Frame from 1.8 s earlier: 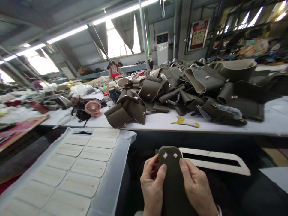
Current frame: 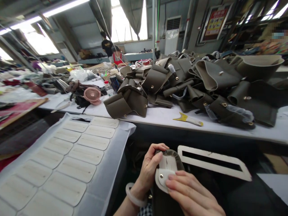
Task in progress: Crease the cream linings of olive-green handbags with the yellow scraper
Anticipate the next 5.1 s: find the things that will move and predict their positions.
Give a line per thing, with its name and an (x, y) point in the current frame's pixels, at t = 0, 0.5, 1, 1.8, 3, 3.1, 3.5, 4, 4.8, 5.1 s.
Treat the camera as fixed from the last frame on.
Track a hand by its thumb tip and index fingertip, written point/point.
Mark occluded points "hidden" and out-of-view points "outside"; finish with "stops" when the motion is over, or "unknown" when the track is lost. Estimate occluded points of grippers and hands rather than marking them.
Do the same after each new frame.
olive-green handbag with studded base: (168, 186) (176, 190) (179, 192) (174, 184) (176, 179) (176, 178) (174, 177) (174, 182) (173, 183) (171, 179)
left hand: (161, 152)/(164, 151) (159, 150)/(164, 149) (161, 146)/(167, 145) (160, 148)/(163, 144) (170, 166)/(164, 149) (172, 170)/(164, 150) (170, 174)/(164, 151) (177, 180)/(164, 149) (168, 169)/(163, 150) (163, 162)/(163, 152)

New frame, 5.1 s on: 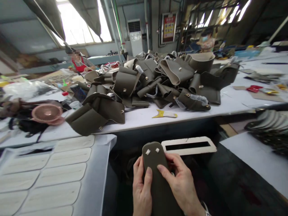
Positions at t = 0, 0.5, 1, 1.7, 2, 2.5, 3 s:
olive-green handbag with studded base: (158, 181) (154, 176) (153, 176) (146, 192) (153, 200) (154, 203) (141, 197)
left hand: (148, 167)/(147, 155) (146, 154)/(144, 147) (150, 154)/(143, 151) (119, 187)/(113, 176) unknown
right hand: (160, 163)/(161, 156) (159, 158)/(158, 161) (159, 163)/(157, 158) (174, 194)/(172, 177) (170, 173)/(168, 168) (159, 181)/(155, 176) (149, 177)/(148, 170)

